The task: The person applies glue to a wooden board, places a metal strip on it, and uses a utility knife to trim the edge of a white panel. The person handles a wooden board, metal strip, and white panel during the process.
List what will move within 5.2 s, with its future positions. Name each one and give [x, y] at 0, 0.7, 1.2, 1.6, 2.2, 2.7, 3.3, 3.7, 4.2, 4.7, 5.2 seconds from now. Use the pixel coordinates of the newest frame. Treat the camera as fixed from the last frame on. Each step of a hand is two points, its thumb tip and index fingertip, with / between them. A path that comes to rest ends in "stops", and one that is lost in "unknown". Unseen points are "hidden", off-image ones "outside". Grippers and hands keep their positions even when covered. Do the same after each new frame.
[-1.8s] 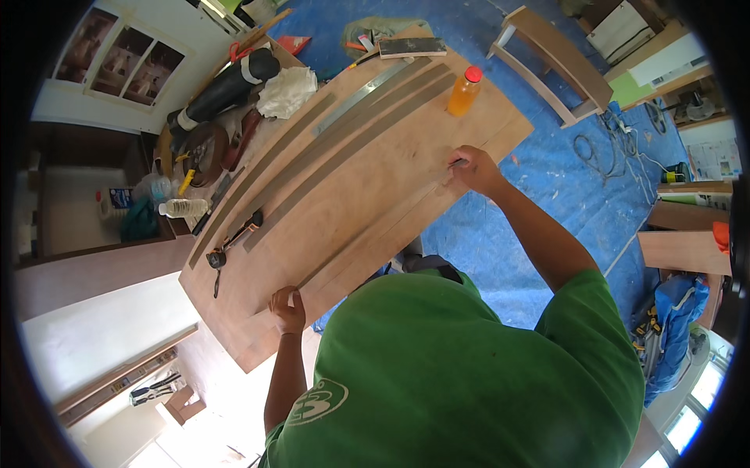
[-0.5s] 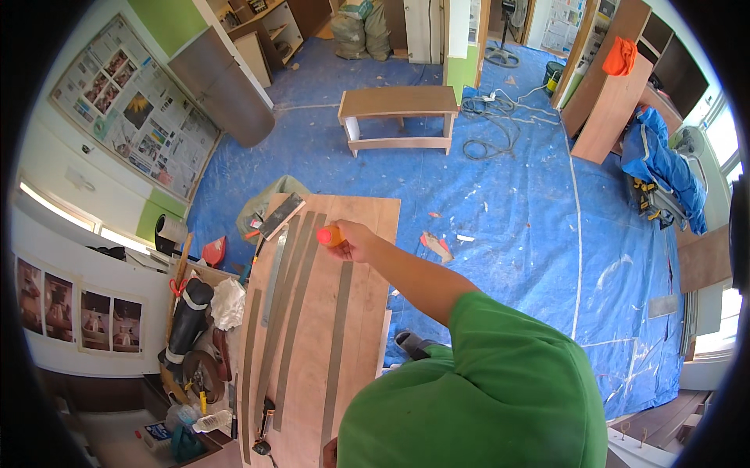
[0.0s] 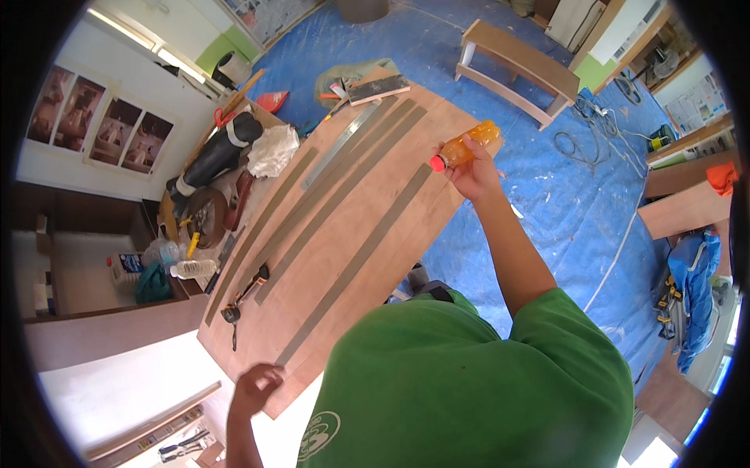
amber glue bottle with red cap: [466, 145] [462, 169] [466, 161] [467, 158] [457, 151] [439, 152] [439, 142] [444, 143] [431, 155] [448, 141] [445, 151]
left hand: [282, 382]/[282, 370] [338, 272]/[330, 241] [341, 284]/[331, 241] stops
right hand: [468, 135]/[456, 135] [453, 167]/[468, 157] [456, 155]/[468, 149] [462, 148]/[469, 147] [442, 150]/[459, 141] [423, 162]/[438, 147] [424, 155]/[439, 142] [428, 154]/[443, 142] [417, 164]/[432, 150] [430, 153]/[448, 139] [428, 163]/[443, 148]

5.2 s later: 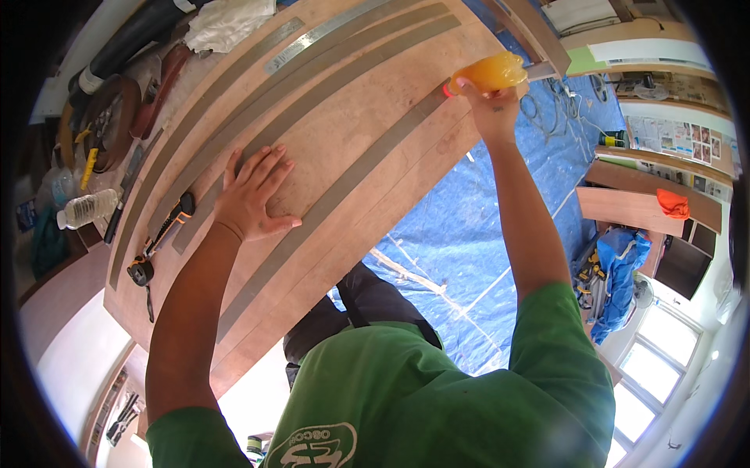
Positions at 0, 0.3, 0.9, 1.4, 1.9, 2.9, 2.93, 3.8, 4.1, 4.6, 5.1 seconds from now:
amber glue bottle with red cap: [486, 75] [476, 87] [464, 82] [454, 93] [477, 87] [433, 102] [443, 98] [451, 111] [363, 191] [462, 141] [413, 162]
right hand: [457, 81]/[476, 71] [443, 92]/[455, 83] [432, 91]/[442, 87] [420, 104]/[429, 97] [435, 101]/[444, 97] [397, 121]/[407, 114] [402, 116]/[412, 110] [410, 129]/[419, 125] [337, 208]/[346, 190] [454, 142]/[447, 124] [385, 165]/[398, 148]

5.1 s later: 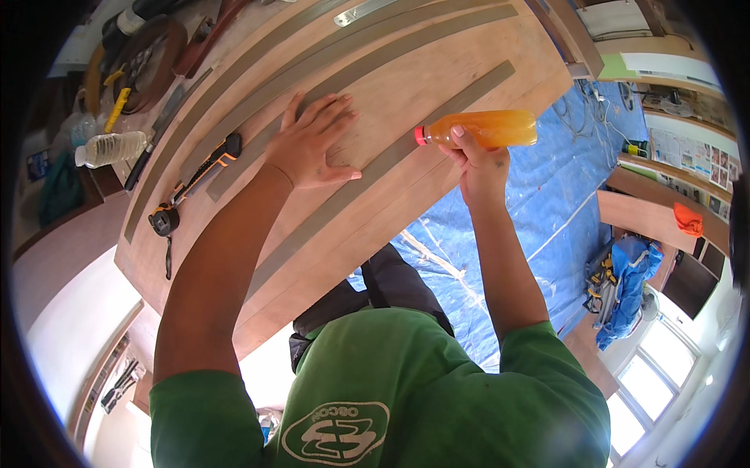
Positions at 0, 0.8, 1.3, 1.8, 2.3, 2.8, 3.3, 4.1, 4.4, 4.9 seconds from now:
amber glue bottle with red cap: [479, 130] [463, 129] [500, 92] [478, 110] [478, 122] [469, 135] [485, 113] [461, 130] [447, 139] [366, 214]
right hand: [454, 128]/[464, 116] [422, 135]/[441, 124] [456, 99]/[481, 91] [434, 120]/[453, 113] [438, 132]/[455, 125] [425, 144]/[441, 137] [448, 117]/[469, 110] [420, 137]/[437, 126] [399, 154]/[417, 139] [334, 227]/[353, 201]

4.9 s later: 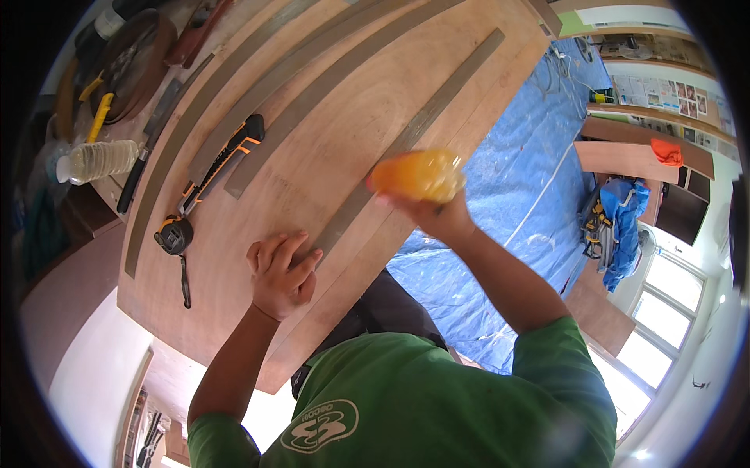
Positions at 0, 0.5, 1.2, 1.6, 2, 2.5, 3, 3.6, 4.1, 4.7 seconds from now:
amber glue bottle with red cap: [416, 177] [427, 159] [417, 188] [400, 213] [497, 100] [485, 105] [451, 121] [418, 161] [376, 223] [401, 211]
left hand: [305, 270]/[317, 256] [305, 268]/[317, 256] [305, 267]/[317, 255] [305, 266]/[317, 253] [306, 266]/[315, 254] [275, 295]/[277, 282] [276, 300]/[271, 291] stops
right hand: [385, 196]/[399, 167] [389, 178]/[401, 156] [386, 198]/[400, 173] [371, 221]/[386, 194] [462, 102]/[476, 89] [459, 106]/[470, 95] [415, 141]/[427, 123] [376, 187]/[388, 164] [350, 233]/[358, 206] [366, 232]/[377, 201]

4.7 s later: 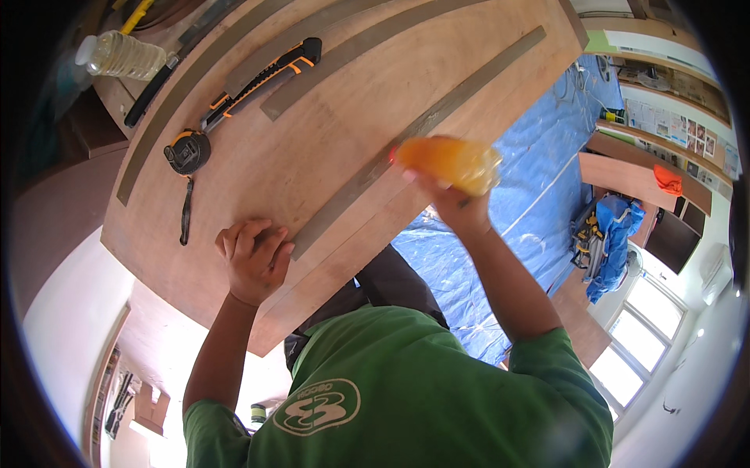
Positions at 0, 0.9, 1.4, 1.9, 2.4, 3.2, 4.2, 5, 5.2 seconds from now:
amber glue bottle with red cap: [446, 163] [416, 186] [498, 108] [509, 102] [509, 100] [463, 191] [423, 160] [387, 180] [411, 169]
left hand: [286, 245]/[284, 233] [283, 251]/[280, 238] [282, 246]/[280, 233] [282, 245]/[279, 233] [283, 245]/[280, 234] [270, 257]/[269, 245] [283, 260]/[287, 249] stops
right hand: [407, 178]/[423, 148] [381, 199]/[396, 168] [462, 113]/[470, 107] [475, 105]/[484, 98] [472, 107]/[481, 100] [467, 201]/[442, 170] [385, 171]/[397, 154] [353, 193]/[363, 180] [371, 179]/[379, 168]

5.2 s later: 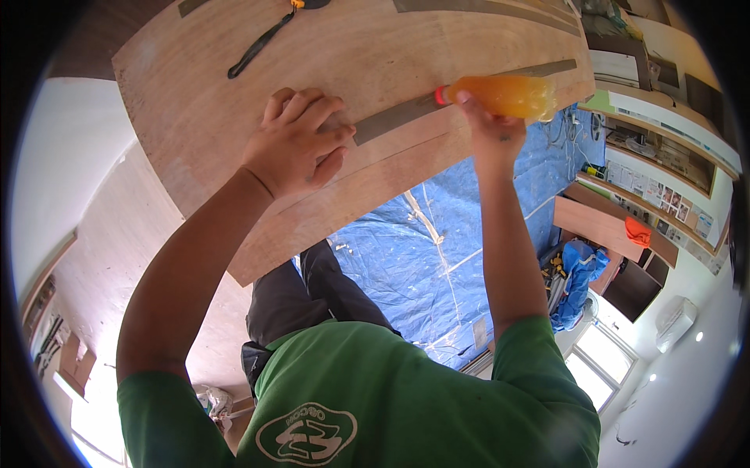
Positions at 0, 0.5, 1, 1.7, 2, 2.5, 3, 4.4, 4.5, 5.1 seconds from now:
amber glue bottle with red cap: [498, 96] [470, 122] [495, 102] [457, 112] [442, 116] [416, 125] [416, 125] [430, 139] [442, 129] [416, 146]
left hand: [335, 149]/[346, 137] [336, 149]/[345, 137] [337, 150]/[347, 137] [313, 124]/[337, 99] [313, 120]/[337, 95] [314, 121]/[337, 93] [315, 122]/[337, 94] [311, 120]/[333, 95] stops
right hand: [460, 95]/[467, 90] [435, 119]/[444, 109] [451, 102]/[461, 96] [413, 115]/[430, 101] [386, 129]/[405, 111] [365, 142]/[381, 121] [364, 146]/[383, 117] [385, 148]/[396, 133] [390, 139]/[403, 126] [377, 151]/[391, 132]

